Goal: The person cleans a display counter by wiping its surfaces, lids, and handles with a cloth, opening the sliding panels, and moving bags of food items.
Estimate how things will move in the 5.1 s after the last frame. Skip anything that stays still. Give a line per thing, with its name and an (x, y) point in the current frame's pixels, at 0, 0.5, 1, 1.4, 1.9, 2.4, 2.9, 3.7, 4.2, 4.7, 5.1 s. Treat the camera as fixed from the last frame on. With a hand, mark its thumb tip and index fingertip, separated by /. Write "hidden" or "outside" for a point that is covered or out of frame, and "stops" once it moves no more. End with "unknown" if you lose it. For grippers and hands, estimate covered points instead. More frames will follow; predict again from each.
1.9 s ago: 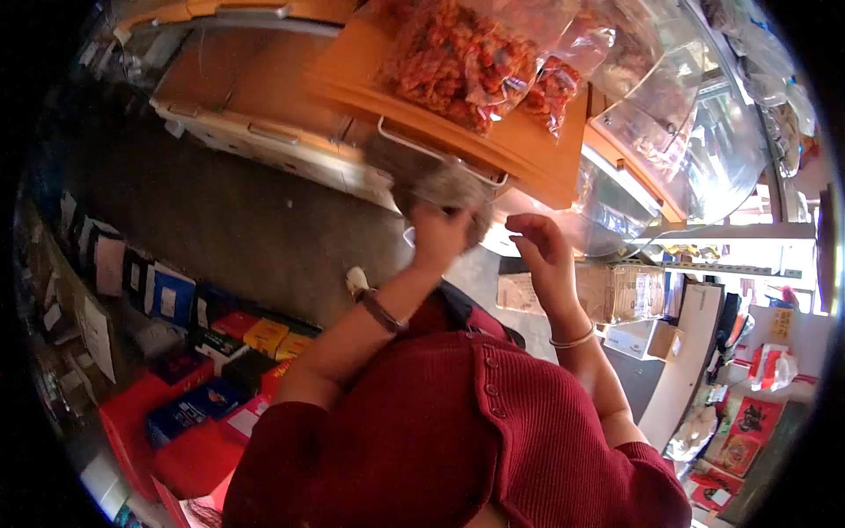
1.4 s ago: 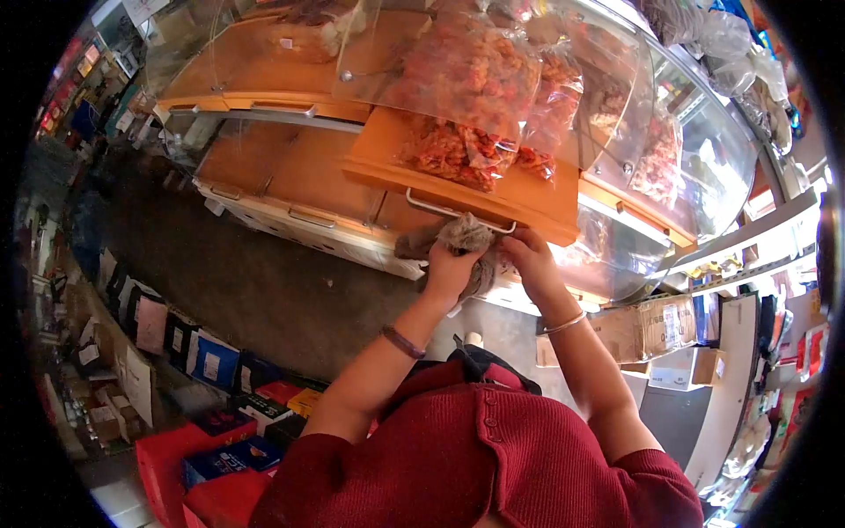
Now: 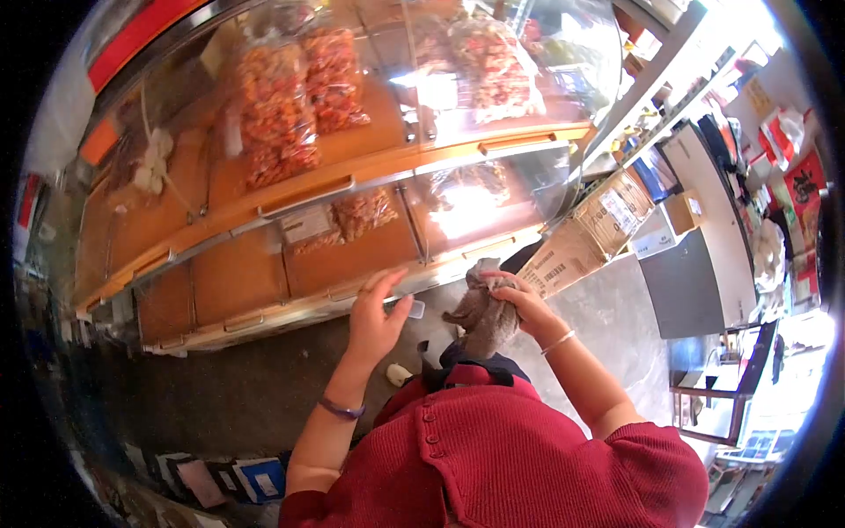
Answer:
gray cleaning cloth: (486, 312) (560, 283) (591, 265) (653, 208) (603, 201) (617, 203) (619, 192) (599, 201) (610, 205) (601, 213) (549, 233)
orange sliding tray with handle: (499, 116) (499, 116) (510, 120) (536, 193) (533, 193) (535, 202) (535, 205) (527, 206) (542, 197) (542, 197) (530, 189)
clear bag of pale twisted snacks with red print: (502, 73) (502, 73) (502, 73) (502, 73) (502, 73) (502, 73) (502, 73) (502, 73) (538, 174) (549, 159) (557, 159)
left hand: (406, 298)/(400, 271) (522, 187)/(529, 151) (535, 174)/(536, 153) (566, 250)/(571, 242) (564, 257)/(574, 243) (565, 251)/(568, 244) (563, 251)/(570, 242) (562, 252)/(569, 238) (534, 211)/(534, 158) (542, 194)/(527, 148) (499, 251)/(498, 233)
right hand: (493, 295)/(481, 271) (573, 273)/(562, 256) (608, 251)/(599, 238) (670, 203)/(673, 181) (614, 190)/(606, 181) (636, 197)/(624, 186) (628, 188)/(617, 183) (609, 192)/(599, 177) (620, 212)/(611, 192) (613, 212)/(602, 193) (566, 231)/(552, 212)

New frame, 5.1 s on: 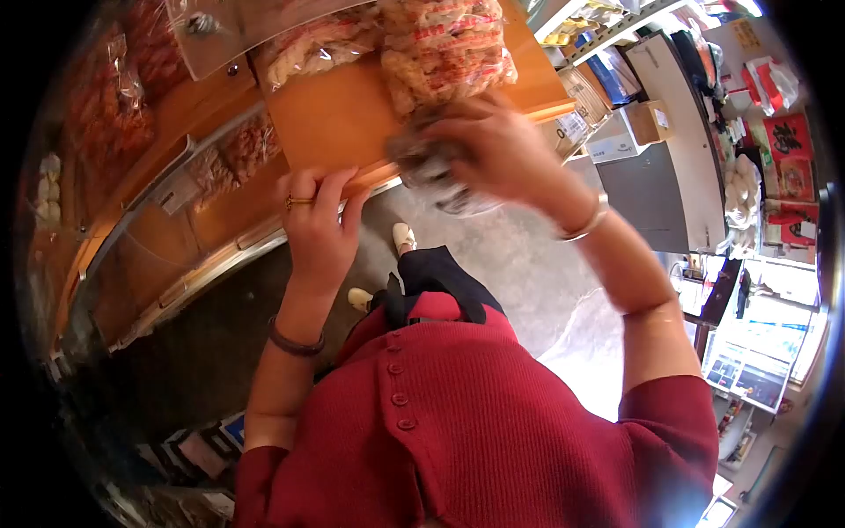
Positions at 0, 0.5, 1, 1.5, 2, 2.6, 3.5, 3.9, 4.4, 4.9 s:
gray cleaning cloth: (433, 161) (436, 174) (489, 172) (515, 158) (516, 146) (442, 161) (385, 197) (390, 196) (428, 174) (366, 185)
orange sliding tray with handle: (403, 99) (403, 105) (410, 110) (416, 109) (436, 89) (448, 86) (499, 105) (500, 107) (471, 93) (377, 90)
left hand: (360, 194)/(352, 173) (363, 194)/(354, 175) (362, 193)/(355, 175) (363, 192)/(353, 174) (351, 193)/(341, 174) (334, 199)/(322, 177) (378, 242)/(355, 214) (381, 235)/(364, 212) (311, 212)/(294, 204) (309, 208)/(277, 195)
right hand: (461, 157)/(438, 129) (453, 172)/(429, 141) (525, 157)/(499, 121) (538, 137)/(524, 105) (514, 145)/(512, 112) (425, 190)/(428, 152) (326, 214)/(333, 202) (340, 223)/(348, 205) (395, 208)/(401, 174) (369, 203)/(346, 169)

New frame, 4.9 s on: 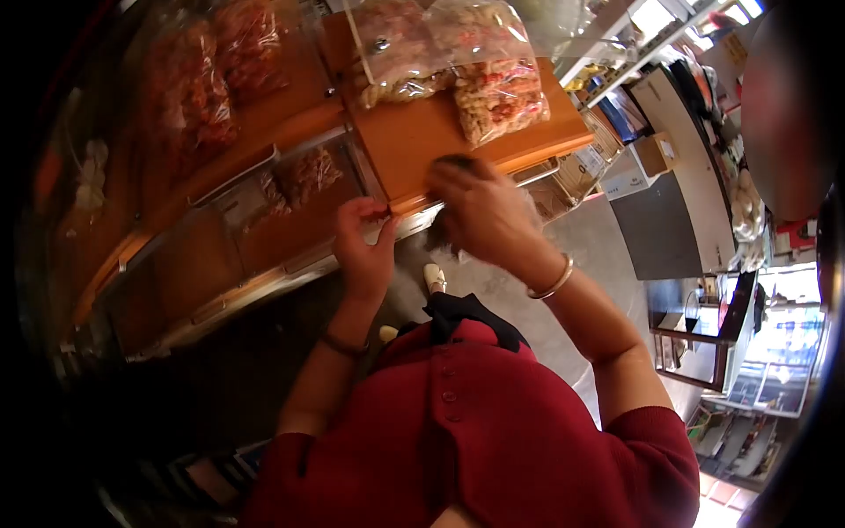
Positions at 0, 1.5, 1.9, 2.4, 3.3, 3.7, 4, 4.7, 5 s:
gray cleaning cloth: (452, 198) (377, 188) (406, 185) (389, 186) (391, 202) (355, 224) (392, 273) (428, 184) (431, 179)
orange sliding tray with handle: (456, 125) (434, 129) (436, 132) (429, 124) (428, 132) (444, 131) (438, 129) (448, 130) (448, 129)
left hand: (394, 219)/(368, 204) (390, 223)/(370, 200) (394, 216)/(373, 201) (393, 216)/(375, 205) (390, 221)/(376, 218) (391, 227)/(371, 223) (405, 226)/(383, 218) (407, 223)/(388, 213) (405, 220)/(386, 211)
right hand: (453, 213)/(435, 184) (369, 149)/(345, 123) (356, 118)/(353, 97) (395, 152)/(369, 134) (396, 177)/(371, 174) (315, 223)/(301, 210) (377, 218)/(349, 203) (413, 163)/(446, 141) (417, 149)/(447, 145)

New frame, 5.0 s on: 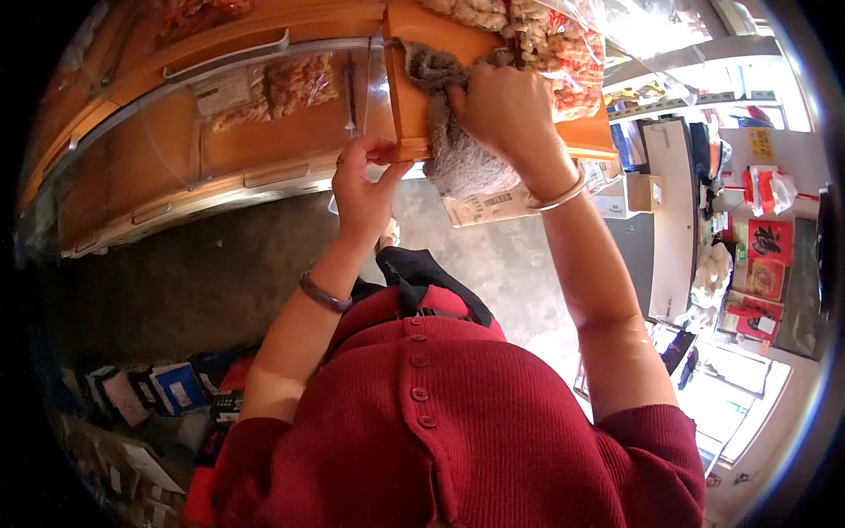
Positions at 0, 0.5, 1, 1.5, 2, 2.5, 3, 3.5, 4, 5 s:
gray cleaning cloth: (456, 125) (438, 143) (455, 137) (461, 133) (468, 134) (467, 134) (465, 153) (419, 92) (474, 76) (449, 92)
orange sliding tray with handle: (491, 82) (491, 79) (490, 84) (491, 85) (492, 85) (494, 84) (495, 85) (500, 85) (500, 85) (511, 106)
left hand: (406, 160)/(389, 143) (400, 166)/(385, 145) (401, 165)/(388, 145) (401, 166)/(386, 139) (403, 163)/(387, 146) (404, 165)/(389, 140) (404, 162)/(389, 143) (417, 99)/(404, 46) (479, 89)/(506, 52) (451, 88)/(483, 91)
right hand: (455, 87)/(486, 97) (468, 138)/(482, 83) (476, 111)/(490, 82) (491, 125)/(501, 102) (488, 108)/(495, 84) (487, 100)/(499, 92) (487, 148)/(488, 93) (487, 66)/(473, 44) (528, 172)/(512, 170) (548, 165)/(539, 159)

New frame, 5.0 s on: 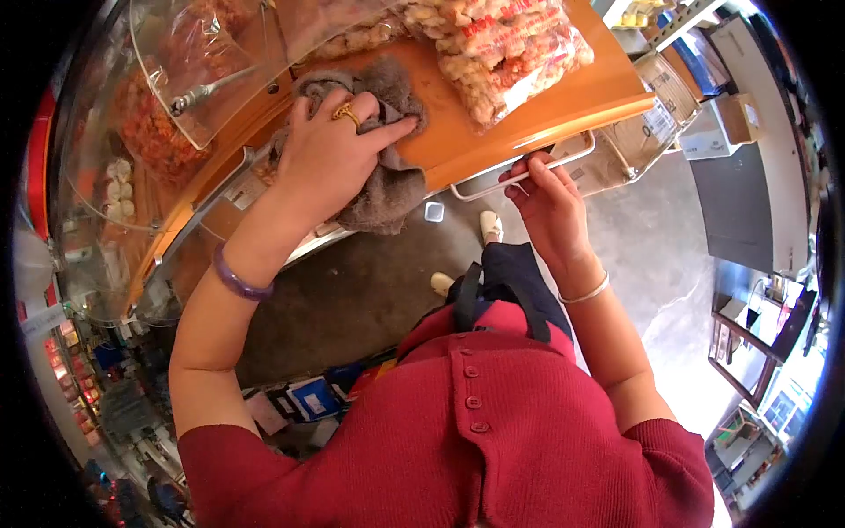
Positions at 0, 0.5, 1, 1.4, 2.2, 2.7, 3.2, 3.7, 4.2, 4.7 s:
gray cleaning cloth: (370, 145) (388, 147) (380, 152) (394, 153) (378, 151) (390, 151) (396, 157) (403, 161) (388, 163) (383, 161)
orange sliding tray with handle: (469, 106) (471, 112) (470, 115) (475, 117) (476, 119) (477, 121) (480, 122) stops
left hand: (370, 138)/(412, 118) (403, 123)/(433, 105) (375, 149)/(408, 121) (398, 162)/(420, 132) (388, 127)/(419, 102) (395, 119)/(426, 95) (405, 146)/(430, 117) (420, 124)/(463, 94) (385, 164)/(427, 137) (397, 147)/(425, 119)
right hand: (540, 161)/(527, 157) (542, 164)/(528, 163) (542, 167)/(526, 162) (543, 173)/(528, 168) (543, 177)/(527, 172) stops

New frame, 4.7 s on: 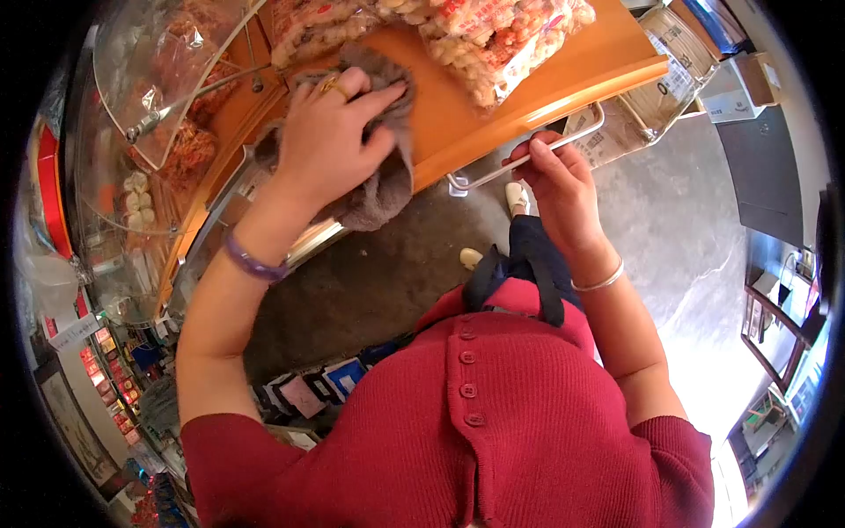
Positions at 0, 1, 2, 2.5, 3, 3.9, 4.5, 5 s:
gray cleaning cloth: (363, 143) (366, 137) (372, 141) (362, 129) (371, 134) (358, 134) (373, 119) (370, 143)
left hand: (376, 127)/(400, 95) (367, 104)/(374, 95) (398, 102)/(406, 87) (388, 88)/(406, 75) (410, 77)/(405, 77) (443, 109)/(436, 101) (411, 55)/(404, 52) (385, 123)/(420, 102)

